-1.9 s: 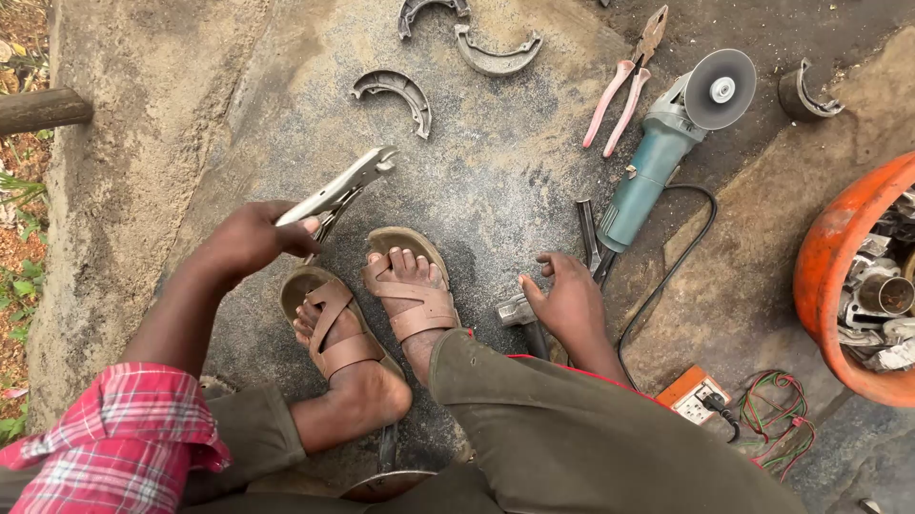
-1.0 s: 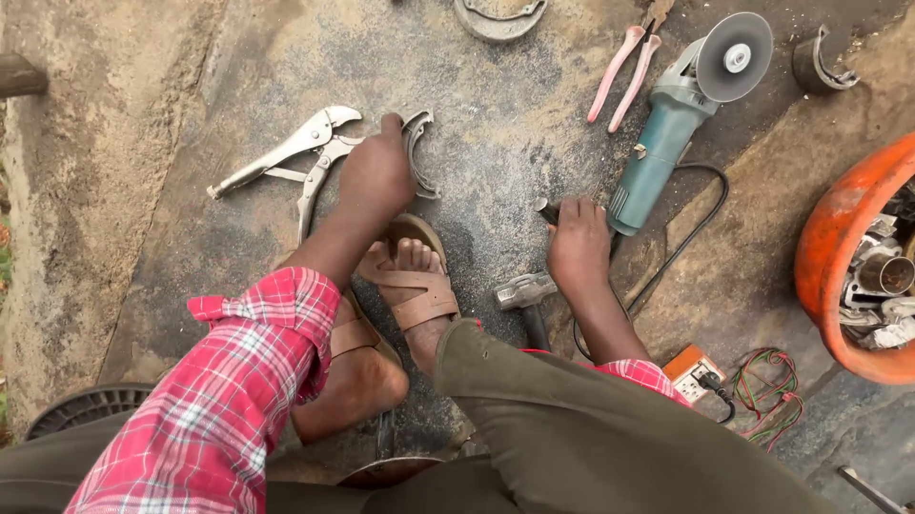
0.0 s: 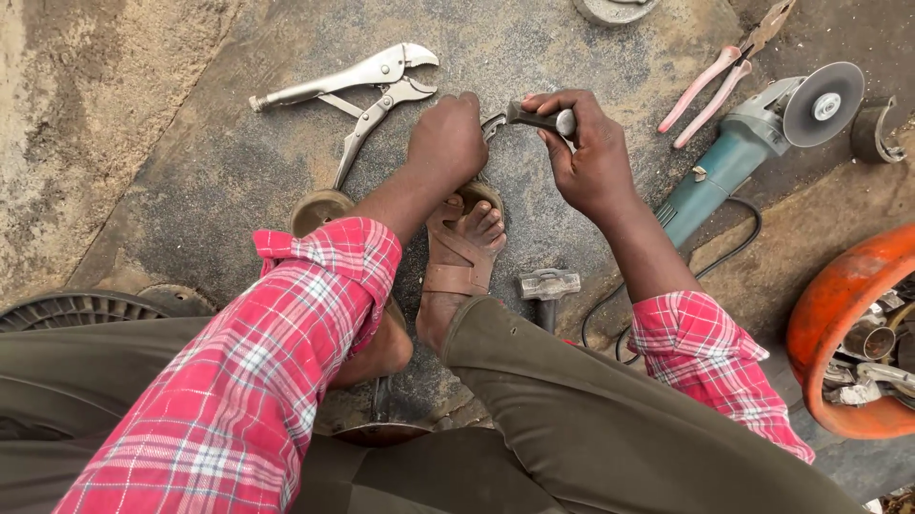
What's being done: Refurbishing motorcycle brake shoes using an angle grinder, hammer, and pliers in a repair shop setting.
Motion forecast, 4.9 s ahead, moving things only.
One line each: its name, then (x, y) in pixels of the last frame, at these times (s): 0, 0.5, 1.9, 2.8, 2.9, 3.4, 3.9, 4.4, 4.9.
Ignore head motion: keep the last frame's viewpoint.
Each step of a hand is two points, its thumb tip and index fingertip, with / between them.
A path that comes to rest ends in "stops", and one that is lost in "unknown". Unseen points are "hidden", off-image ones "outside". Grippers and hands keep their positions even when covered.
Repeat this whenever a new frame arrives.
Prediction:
curved metal brake shoe: (488, 131) (498, 122) (482, 154) stops
dark steel chisel: (542, 119) (526, 117) (583, 125) (579, 101) (578, 99) (570, 112) (572, 109) (560, 119) (564, 98)
small sledgehammer with dark handle: (548, 297) (548, 297) (560, 282) (553, 284) (555, 283) (595, 267) (641, 165) (625, 171) (630, 199)
left hand: (472, 135)/(465, 116) (487, 130)/(486, 96) (543, 121)/(540, 99) (552, 115)/(542, 96) (553, 114)/(546, 89) (544, 118)/(548, 103) (542, 116)/(539, 99) (530, 124)/(533, 108) (536, 109)/(537, 91)
right hand: (539, 126)/(547, 107) (528, 132)/(530, 111) (538, 311)/(560, 293) (533, 306)/(559, 287) (535, 305)/(559, 288) (571, 278)/(568, 279) (615, 138)/(598, 167) (607, 156)/(589, 187) (604, 195)/(591, 210)

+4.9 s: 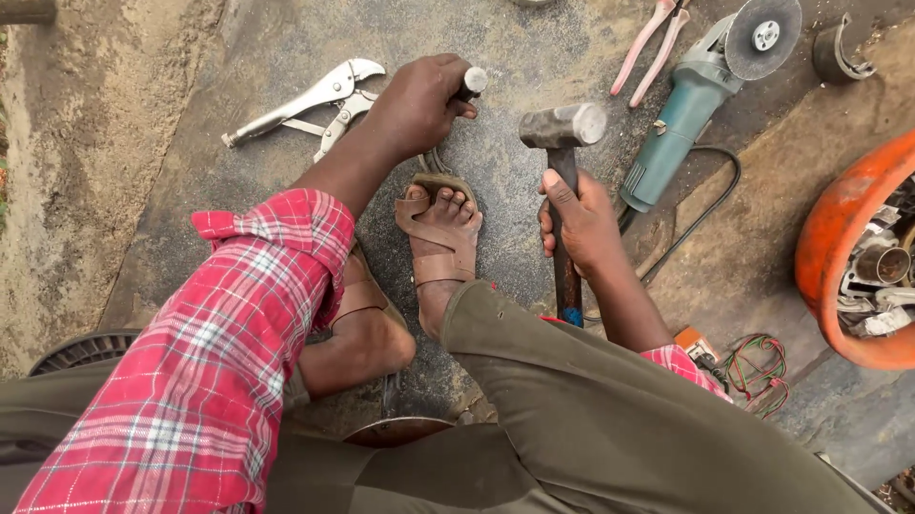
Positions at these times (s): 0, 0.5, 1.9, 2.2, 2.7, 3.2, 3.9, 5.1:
curved metal brake shoe: (432, 160) (432, 160) (432, 160) (432, 160) (432, 160) (432, 160) (432, 160) (371, 182)
dark steel chisel: (469, 86) (479, 103) (486, 108) (447, 66) (461, 106) (460, 108) (384, 65) (327, 202)
small sledgehammer with dark handle: (563, 171) (747, 207) (639, 180) (602, 177) (600, 194) (604, 169) (577, 235) hidden
left hand: (473, 105)/(470, 87) (474, 118)/(478, 100) (479, 122)/(481, 104) (455, 84)/(450, 70) (463, 112)/(465, 95) (461, 118)/(460, 96) (388, 86)/(384, 71) (353, 210)/(342, 203)
right hand: (550, 174)/(545, 192) (880, 230)/(768, 164) (561, 156)/(560, 150) (573, 156)/(558, 182) (557, 171)/(546, 197) (542, 126)/(532, 159) (539, 222)/(565, 223) (396, 203)/(391, 165)

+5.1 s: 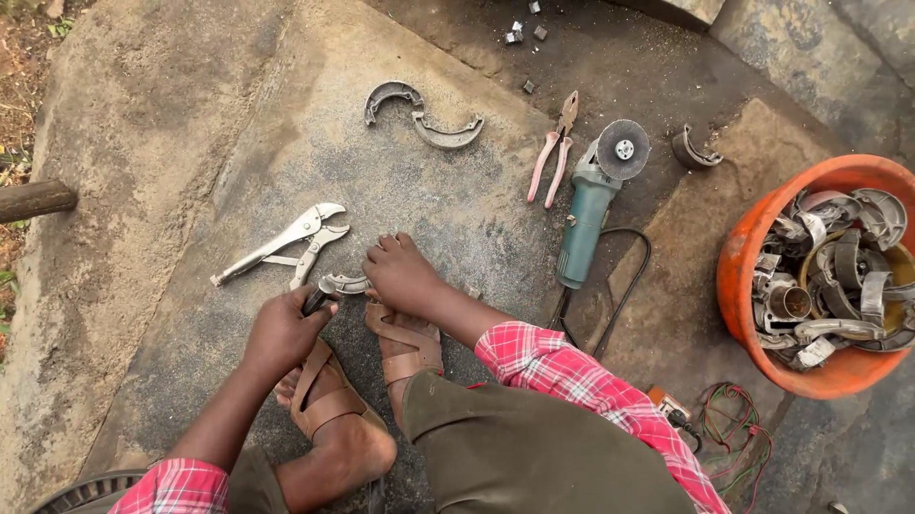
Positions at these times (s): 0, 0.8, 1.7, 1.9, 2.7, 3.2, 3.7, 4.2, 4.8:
silver locking pliers: (293, 240) (293, 240) (293, 240) (293, 240) (272, 236) (435, 243) (434, 247) (417, 247) (429, 224)
curved metal brake shoe: (449, 136) (449, 136) (356, 217) (364, 221) (367, 226) (370, 216) (373, 206) (388, 196) (413, 159)
dark steel chisel: (315, 298) (320, 309) (439, 276) (485, 251) stops
left hand: (335, 309)/(325, 305) (341, 319)/(335, 310) (378, 269)/(390, 251) (362, 241)/(357, 218) (275, 258)/(253, 244) (404, 220)/(402, 208) (357, 215)/(360, 200) (374, 200)/(374, 190) (483, 322)/(421, 264)
right hand: (373, 300)/(366, 268) (569, 14)/outside (426, 269)/(422, 266) (475, 261)/(485, 254) (413, 310)/(413, 287) (434, 313)/(403, 258) (467, 302)/(434, 264) (437, 304)/(420, 275) (419, 276)/(414, 248)

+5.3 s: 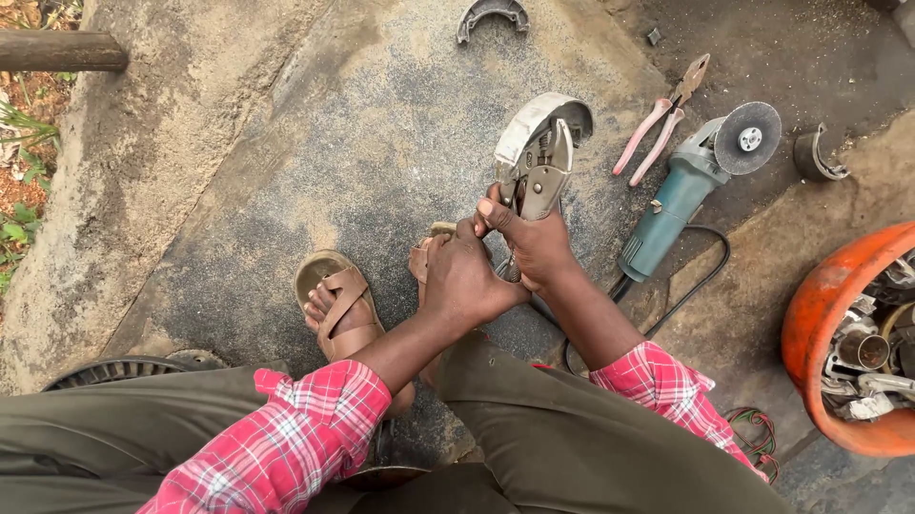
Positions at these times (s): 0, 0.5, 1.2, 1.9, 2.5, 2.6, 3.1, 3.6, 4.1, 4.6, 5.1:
silver locking pliers: (538, 193) (569, 172) (529, 173) (486, 190) (471, 206) (469, 205) (514, 183) (513, 181) (524, 170) (510, 169) (505, 169)
curved metal brake shoe: (542, 111) (618, 88) (545, 86) (478, 115) (472, 128) (469, 128) (540, 102) (537, 102) (557, 86) (537, 85) (530, 84)
left hand: (527, 288)/(482, 221) (485, 264)/(504, 266) (464, 261)/(486, 287) (443, 189)/(440, 125) (442, 175)/(444, 123) (442, 171)/(442, 125) (486, 293)/(509, 301) (509, 296)/(468, 235) (457, 284)/(486, 303) (455, 278)/(481, 304) (449, 279)/(471, 317)
right hand: (482, 206)/(489, 202) (527, 161)/(526, 155) (467, 179)/(474, 180) (461, 217)/(462, 216) (448, 234)/(449, 205) (442, 234)/(441, 199) (473, 196)/(475, 188) (470, 198)/(473, 194) (476, 180)/(479, 174) (467, 183)/(468, 176) (459, 184)/(462, 179)

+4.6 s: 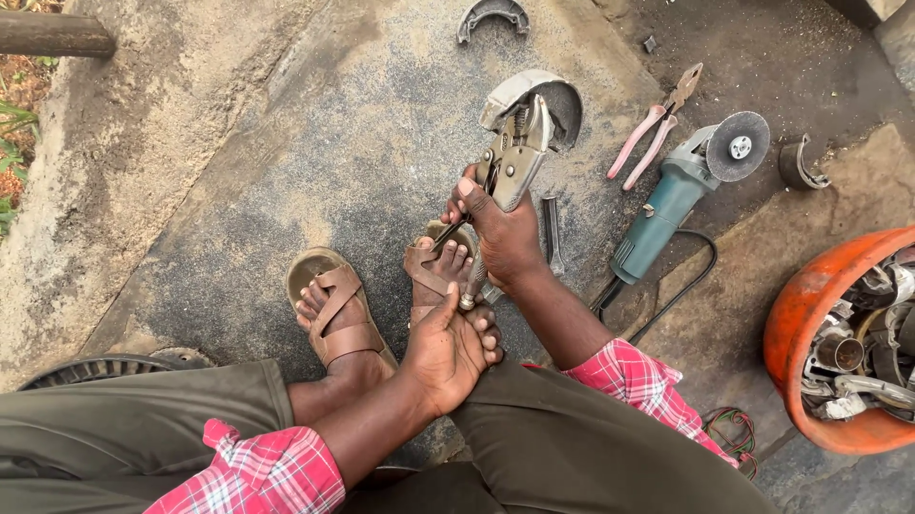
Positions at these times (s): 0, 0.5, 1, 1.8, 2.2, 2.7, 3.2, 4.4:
silver locking pliers: (509, 171) (503, 171) (504, 171) (497, 173) (502, 171) (509, 159) (504, 167) (433, 161)
curved metal brake shoe: (536, 87) (529, 86) (527, 82) (522, 86) (527, 81) (535, 72) (527, 80) (481, 116)
left hand: (450, 279)/(475, 305) (443, 280)/(465, 318) (445, 281)/(468, 308) (443, 285)/(461, 320) (443, 283)/(476, 305) (447, 275)/(467, 304) (440, 273)/(471, 307) (428, 199)/(417, 197)
right hand: (464, 184)/(464, 177) (456, 185)/(458, 180) (454, 178)/(454, 176) (451, 183)/(451, 181) (454, 176)/(454, 179) (458, 167)/(460, 173) (454, 173)/(456, 180) (405, 267)/(424, 227)

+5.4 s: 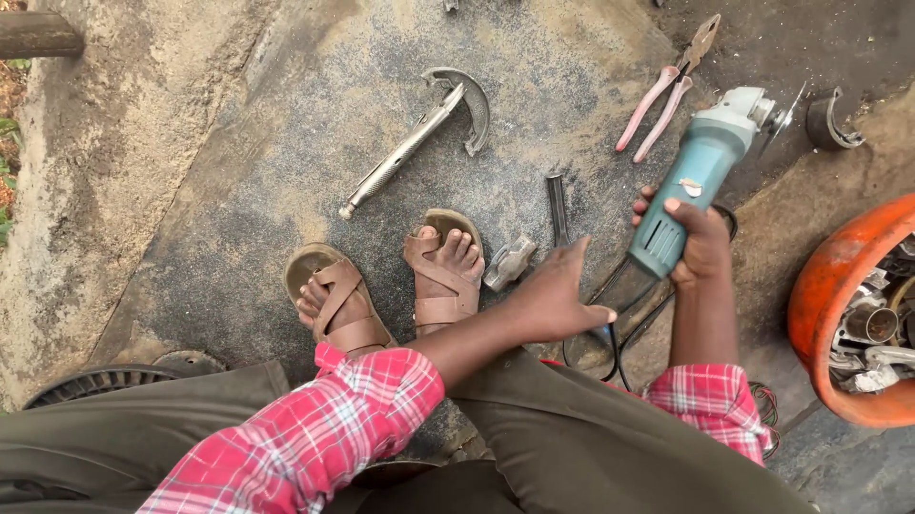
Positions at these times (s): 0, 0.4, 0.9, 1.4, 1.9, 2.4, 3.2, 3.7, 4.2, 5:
silver locking pliers: (405, 150) (405, 150) (405, 150) (405, 150) (410, 148) (416, 137) stops
curved metal brake shoe: (470, 94) (470, 94) (470, 94) (470, 94) (471, 92) (470, 80) (474, 79) stops
teal angle grinder: (703, 168) (735, 167) (700, 185) (648, 206) (533, 187) (511, 168) (509, 163) (513, 162) (513, 165) (512, 171)
left hand: (609, 313)/(585, 232) (624, 288)/(633, 240) (616, 303)/(610, 266) (604, 317)/(586, 276) (375, 186)/(370, 163) (382, 181)/(377, 157) (390, 175)/(383, 168) stops
right hand: (663, 208)/(665, 186) (753, 191)/(693, 144) (723, 194)/(651, 163) (606, 235)/(593, 222) (554, 229)/(574, 186) (544, 211)/(563, 173) (544, 207)/(565, 168) (547, 206)/(571, 166) (547, 207)/(572, 167) (537, 199)/(561, 179)

